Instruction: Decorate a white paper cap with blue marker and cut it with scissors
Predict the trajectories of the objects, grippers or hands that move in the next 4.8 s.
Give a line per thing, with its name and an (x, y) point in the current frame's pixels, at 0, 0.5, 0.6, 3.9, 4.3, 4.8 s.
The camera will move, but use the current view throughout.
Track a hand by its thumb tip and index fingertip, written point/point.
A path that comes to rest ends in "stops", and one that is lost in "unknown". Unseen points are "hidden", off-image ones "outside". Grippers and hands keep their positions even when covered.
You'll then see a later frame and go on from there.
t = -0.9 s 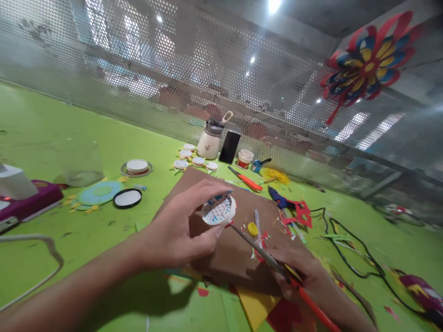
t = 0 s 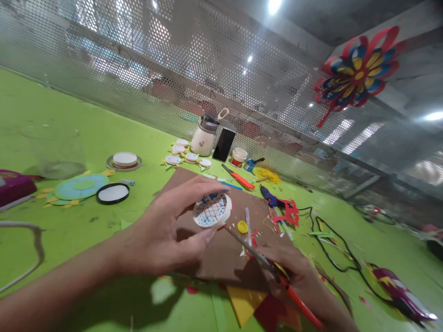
white paper cap with blue markings: (213, 210) (213, 210) (213, 210) (202, 235) (197, 238) (202, 245)
scissors with red and yellow handles: (270, 266) (270, 267) (271, 267) (236, 245) stops
orange utility knife: (239, 179) (239, 179) (239, 179) (239, 179) (236, 175) (208, 170)
left hand: (212, 229)/(229, 194) (216, 227)/(232, 196) (215, 227)/(231, 196) (216, 249)/(219, 236) (196, 254)/(212, 237) (203, 265)/(223, 239)
right hand: (266, 275)/(248, 264) (266, 278)/(248, 269) (267, 278)/(248, 268) (237, 258)/(240, 244) (237, 176)/(239, 173) (215, 181)/(216, 175)

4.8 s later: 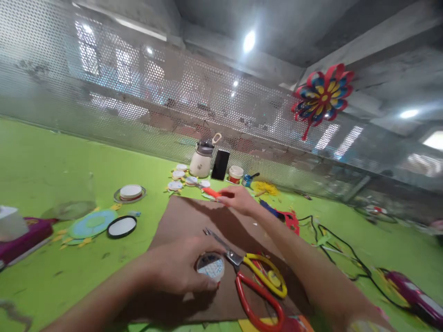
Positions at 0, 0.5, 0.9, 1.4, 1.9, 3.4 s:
white paper cap with blue markings: (210, 267) (217, 265) (213, 216) (207, 209) (208, 211) (211, 216)
scissors with red and yellow handles: (239, 263) (239, 263) (242, 264) (248, 259) (269, 256) (277, 269)
orange utility knife: (210, 192) (214, 211) stops
left hand: (213, 287)/(230, 259) (225, 284)/(234, 255) (221, 224)/(219, 204) (217, 221)/(211, 198) (219, 219)/(210, 200) (216, 220)/(217, 209)
right hand: (217, 202)/(218, 196) (231, 210)/(229, 210) (262, 297)/(245, 270) (251, 270)/(244, 256) (258, 264)/(248, 257) (273, 291)/(255, 273)

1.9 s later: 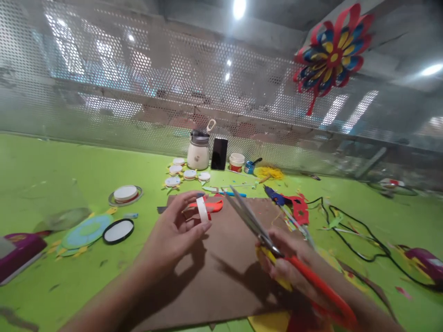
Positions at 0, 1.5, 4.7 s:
white paper cap with blue markings: (203, 210) (206, 216) (201, 239)
scissors with red and yellow handles: (276, 253) (286, 266) hidden
left hand: (215, 219)/(205, 197) (211, 221)/(213, 206) (199, 227)/(208, 241)
right hand: (263, 265)/(253, 254) (283, 294)/(262, 269) unknown

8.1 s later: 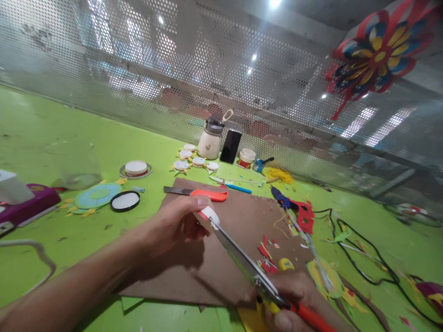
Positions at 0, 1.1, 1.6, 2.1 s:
left hand: (211, 202)/(211, 222) (213, 203)/(219, 218) (212, 207)/(217, 230) (214, 206)/(221, 224)

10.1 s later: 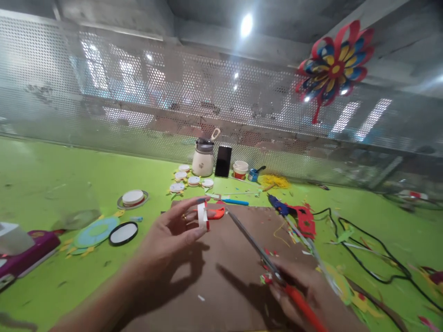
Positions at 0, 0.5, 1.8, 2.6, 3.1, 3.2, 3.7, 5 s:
white paper cap with blue markings: (203, 216) (202, 216) (212, 226) (207, 222) (205, 218) (206, 218) (212, 222) (215, 226)
scissors with red and yellow handles: (274, 272) (270, 271) (278, 268) (276, 280) (264, 274) (263, 273) (262, 270) (268, 274)
left hand: (210, 225)/(206, 200) (210, 224)/(201, 203) (221, 232)/(218, 213) (216, 231)/(213, 210) (218, 227)/(209, 205) (214, 224)/(207, 206) (211, 220)/(213, 211) (208, 222)/(212, 216)
right hand: (270, 288)/(256, 273) (278, 293)/(255, 262) (286, 288)/(260, 261) (283, 300)/(258, 279) (286, 297)/(258, 260) (286, 298)/(258, 260) (287, 293)/(259, 258) (295, 290)/(266, 261)

